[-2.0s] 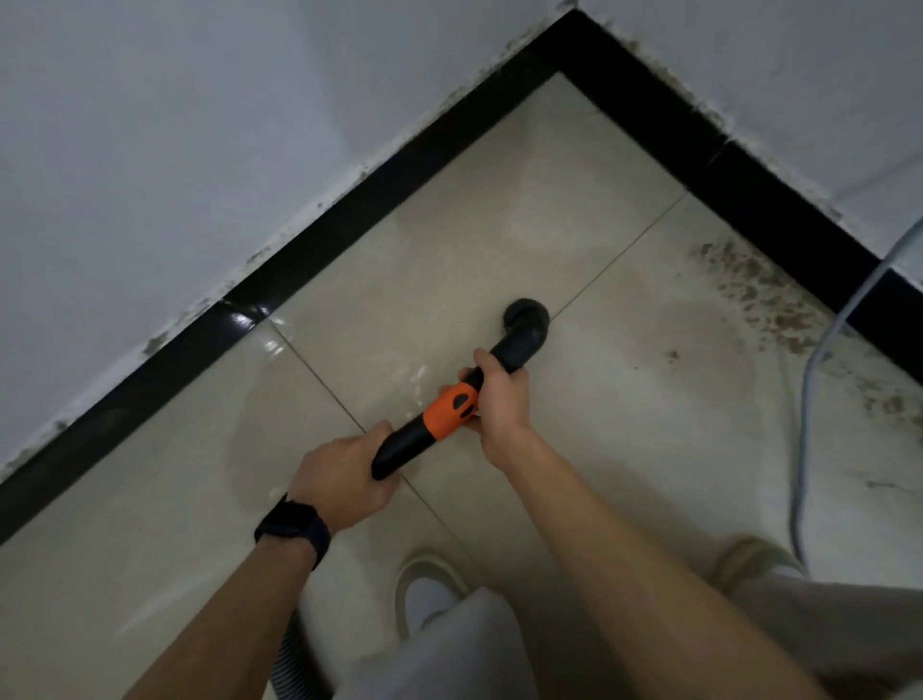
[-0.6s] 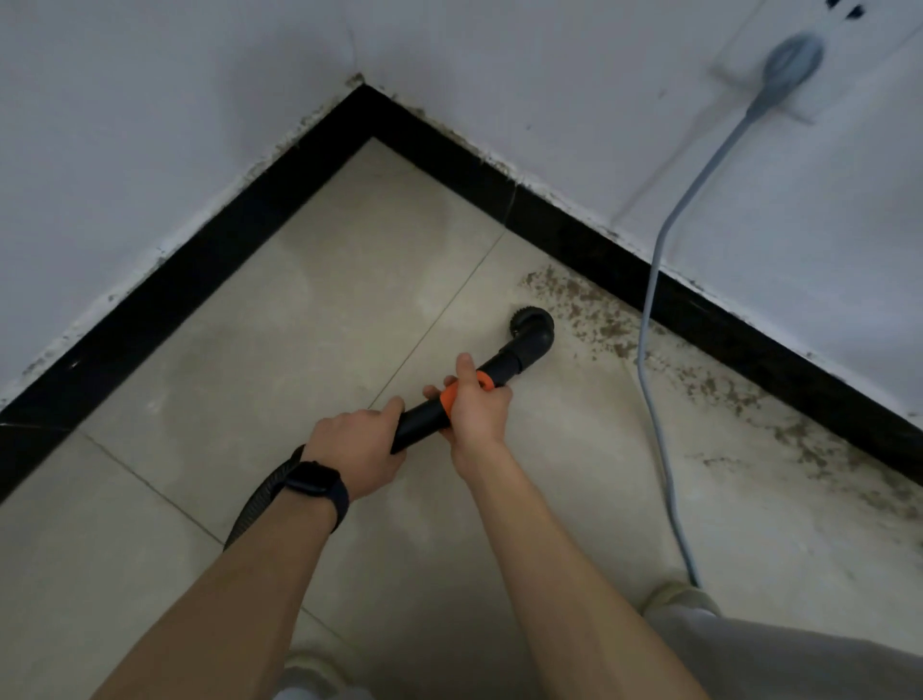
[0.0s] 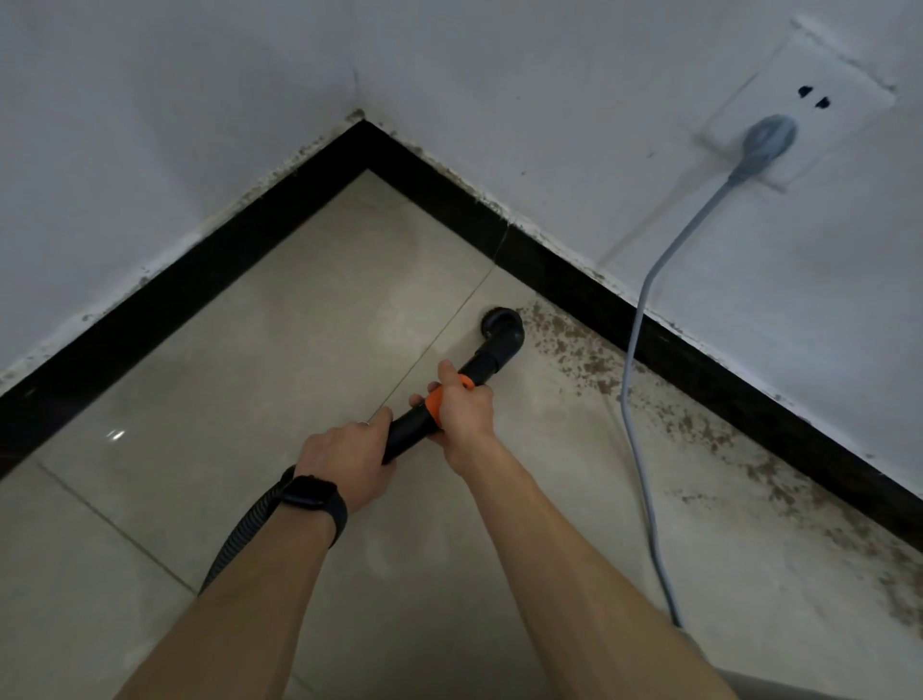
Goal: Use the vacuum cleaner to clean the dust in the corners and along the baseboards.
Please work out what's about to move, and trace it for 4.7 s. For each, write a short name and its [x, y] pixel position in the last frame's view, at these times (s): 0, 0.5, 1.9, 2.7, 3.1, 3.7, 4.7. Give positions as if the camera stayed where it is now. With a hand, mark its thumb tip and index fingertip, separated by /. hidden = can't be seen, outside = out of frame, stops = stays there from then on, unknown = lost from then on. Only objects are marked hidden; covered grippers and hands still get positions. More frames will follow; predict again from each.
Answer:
black vacuum hose wand with orange collar and round brush: [446, 398] [472, 387] [477, 392] [465, 436] [476, 417] [499, 403] [478, 376]
left hand: [392, 446]/[384, 423] [422, 427]/[417, 401] [419, 428]/[426, 410] [398, 460]/[409, 442] [416, 445]/[424, 428] [445, 434]/[449, 417] [427, 414]/[434, 401]
right hand: [440, 363]/[446, 380] [471, 350]/[472, 367] [482, 357]/[485, 371] [475, 402]/[479, 417] [487, 382]/[492, 396] [509, 369]/[513, 381] [489, 339]/[493, 354]

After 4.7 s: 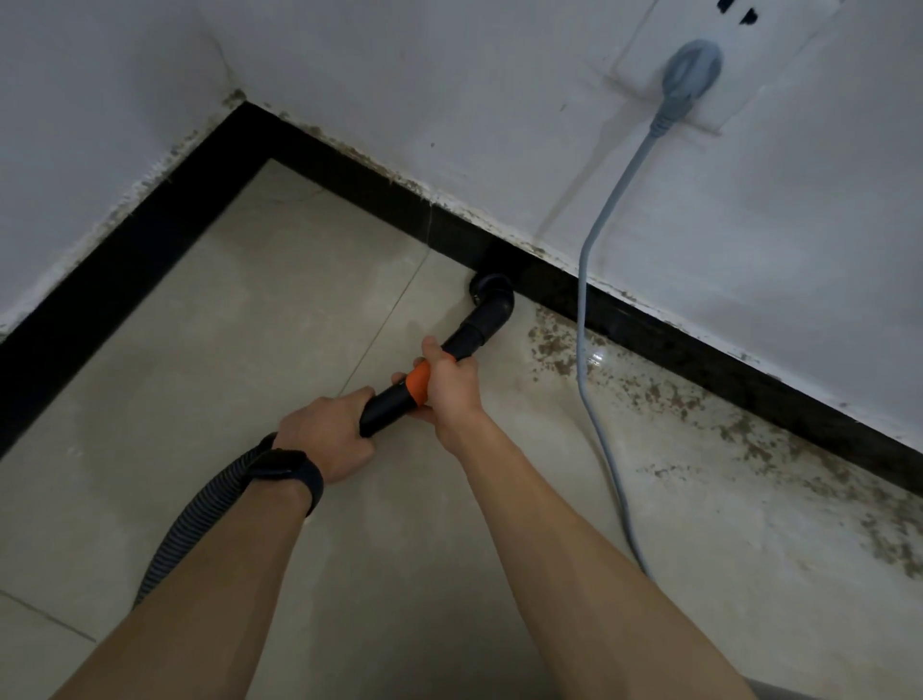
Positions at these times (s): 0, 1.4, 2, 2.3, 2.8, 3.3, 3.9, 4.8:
black vacuum hose wand with orange collar and round brush: [418, 382] [444, 462] [458, 430] [465, 419] [464, 400] [416, 370] hidden hidden
left hand: [366, 433]/[371, 418] [371, 501]/[382, 478] [395, 472]/[402, 455] [405, 465]/[409, 451] [406, 449]/[413, 435] [334, 448]/[342, 428] unknown
right hand: [423, 340]/[435, 353] [453, 423]/[459, 436] [464, 391]/[471, 400] [471, 378]/[476, 388] [469, 361]/[478, 370] [404, 319]/[415, 345] unknown

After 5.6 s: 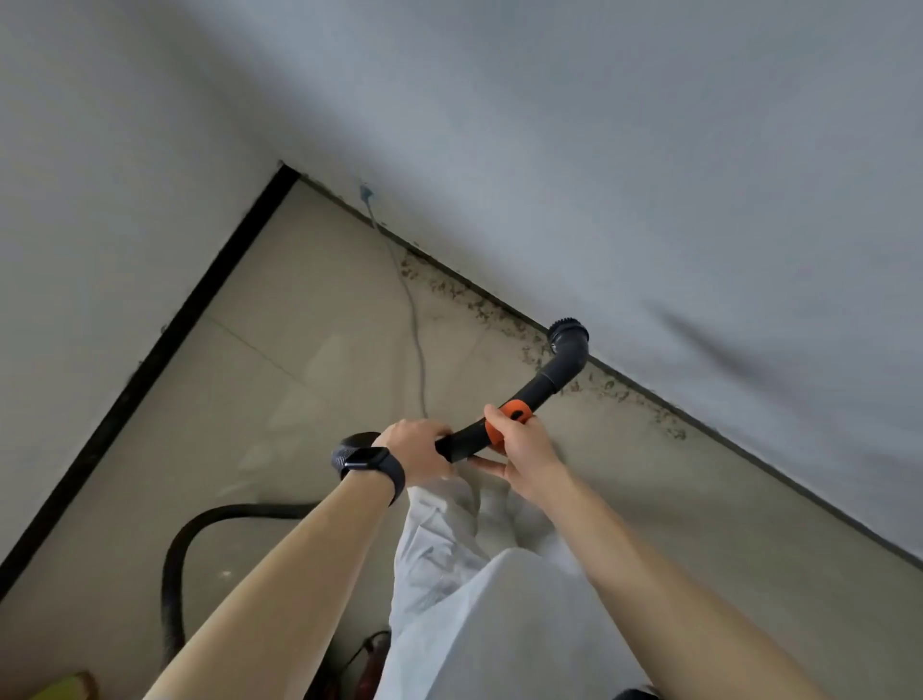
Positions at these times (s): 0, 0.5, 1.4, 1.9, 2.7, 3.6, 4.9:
black vacuum hose wand with orange collar and round brush: [509, 419] [482, 377] [435, 338] [422, 334] [400, 285] [411, 285] [423, 313]
gray power cord: [412, 307] [412, 307] [389, 284] [371, 284] [362, 275] [362, 272] [371, 298]
left hand: [452, 467]/[453, 450] [447, 414]/[446, 406] [408, 355]/[395, 353] [372, 356]/[369, 355] [351, 351]/[348, 331] [347, 342]/[348, 339] [351, 345]/[352, 338]
right hand: [484, 412]/[492, 416] [464, 375]/[474, 379] [425, 345]/[433, 343] [414, 342]/[419, 336] [393, 287]/[395, 289] [407, 289]/[415, 277] [418, 316]/[428, 298]

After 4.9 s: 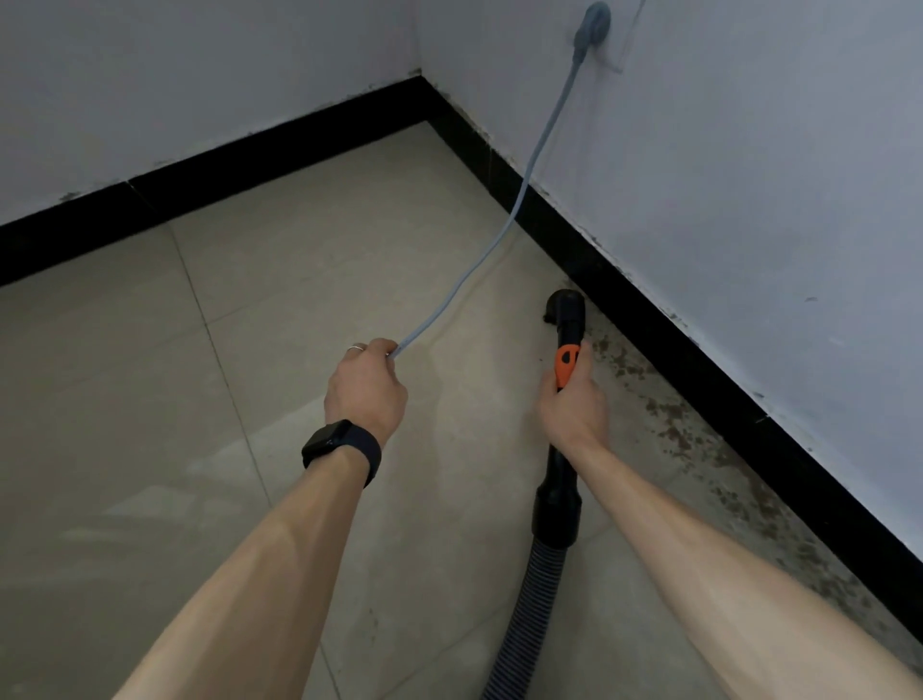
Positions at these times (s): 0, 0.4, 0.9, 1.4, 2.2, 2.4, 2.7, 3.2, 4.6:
black vacuum hose wand with orange collar and round brush: [567, 365] [547, 322] [561, 340] [590, 356] [554, 460] [549, 493] [545, 502] [525, 414] [575, 360]
gray power cord: [512, 219] [498, 226] [509, 228] [515, 247] [517, 346] stops
left hand: [380, 356]/[388, 343] [376, 357]/[385, 345] [375, 379]/[388, 351] [412, 444]/[419, 415] [462, 597]/[467, 559] [440, 610]/[450, 577] [436, 617]/[450, 589] [464, 542]/[453, 512] [511, 456]/[505, 425]
right hand: [554, 366]/[591, 338] [541, 334]/[570, 294] [557, 356]/[586, 310] [579, 364]/[607, 338] [525, 449]/[527, 461] [522, 482]/[526, 486] [521, 490]/[530, 498] [500, 410]/[522, 416] [551, 356]/[560, 369]

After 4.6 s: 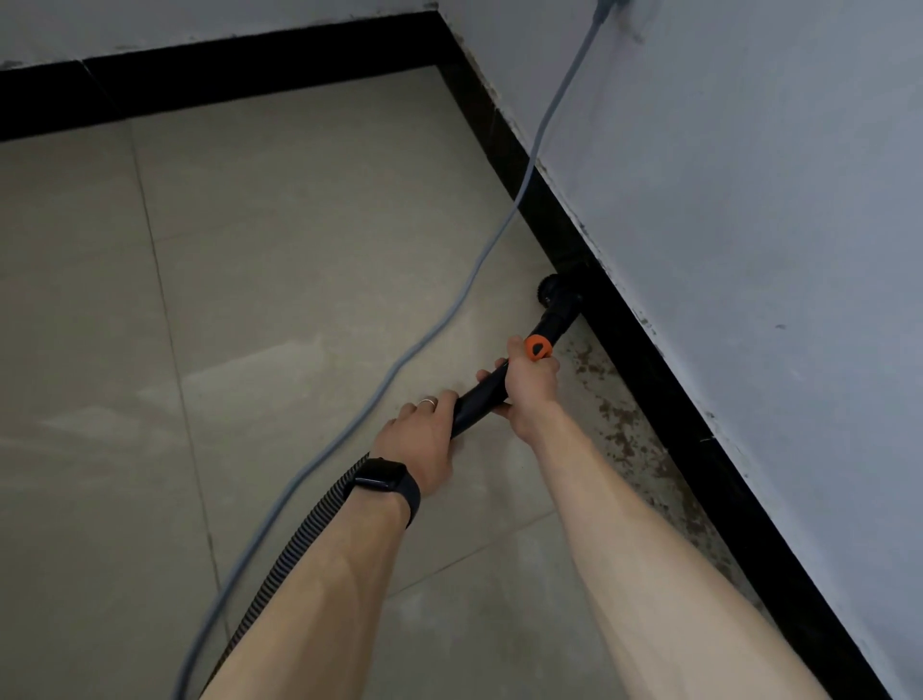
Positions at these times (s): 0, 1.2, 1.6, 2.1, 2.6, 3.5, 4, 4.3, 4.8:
black vacuum hose wand with orange collar and round brush: [537, 348] [476, 538] [441, 613] [496, 552] [490, 527] [529, 430] [547, 406] [531, 393] [509, 345]
left hand: [452, 435]/[453, 402] [343, 585]/[360, 566] [303, 641]/[312, 640] [372, 597]/[371, 596] [379, 581]/[379, 576] [433, 494]/[434, 461] [447, 461]/[450, 435] [423, 422]/[432, 399] [419, 390]/[416, 376]
right hand: [513, 340]/[521, 355] [451, 519]/[460, 535] [414, 583]/[420, 612] [472, 530]/[480, 553] [464, 507]/[477, 518] [501, 414]/[509, 423] [521, 392]/[518, 400] [503, 380]/[501, 387] [482, 335]/[484, 349]

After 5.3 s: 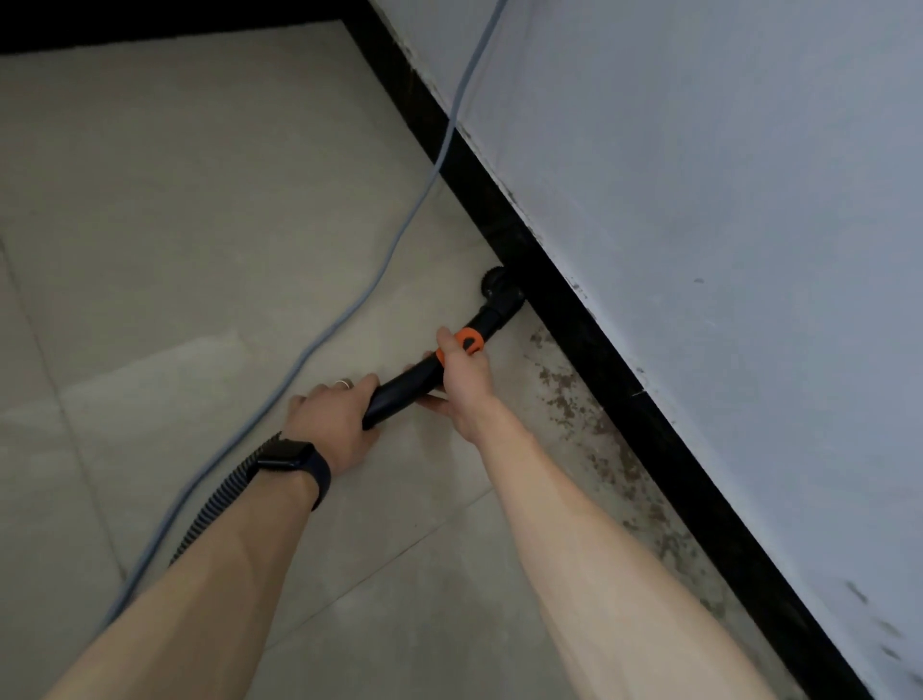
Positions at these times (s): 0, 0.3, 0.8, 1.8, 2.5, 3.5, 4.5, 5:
black vacuum hose wand with orange collar and round brush: [464, 343] [437, 415] [439, 489] [494, 423] [491, 391] [424, 481] [493, 476] [494, 461]
left hand: [379, 418]/[371, 398] [332, 485]/[331, 469] [312, 551]/[318, 529] [388, 492]/[395, 457] [390, 449]/[391, 418] [275, 557]/[310, 505] [366, 529]/[381, 496] [369, 515]/[384, 479]
right hand: [434, 333]/[442, 350] [407, 400]/[413, 413] [416, 462]/[416, 485] [471, 403]/[473, 424] [471, 370]/[475, 391] [401, 460]/[413, 478] [471, 458]/[484, 480] [472, 442]/[481, 463]

